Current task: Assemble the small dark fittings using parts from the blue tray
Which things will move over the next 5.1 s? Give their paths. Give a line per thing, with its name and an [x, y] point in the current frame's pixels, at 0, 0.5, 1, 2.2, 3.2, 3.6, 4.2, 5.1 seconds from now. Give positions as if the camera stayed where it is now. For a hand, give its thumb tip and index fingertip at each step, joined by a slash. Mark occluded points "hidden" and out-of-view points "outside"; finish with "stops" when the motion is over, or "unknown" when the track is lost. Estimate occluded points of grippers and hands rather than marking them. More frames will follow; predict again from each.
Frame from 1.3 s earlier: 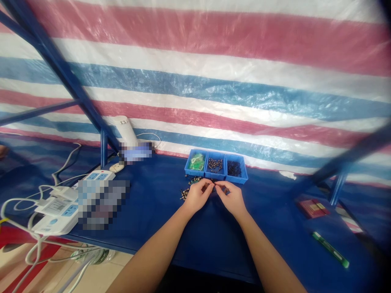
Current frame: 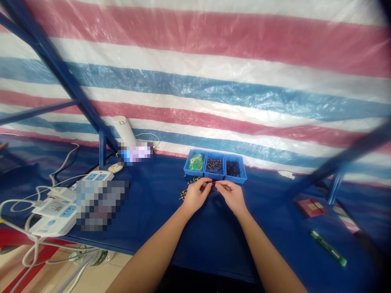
right hand: [217, 185]/[216, 184] [222, 181]/[221, 180] [231, 177]/[232, 169] [219, 183]/[217, 184] [219, 184]/[218, 182] stops

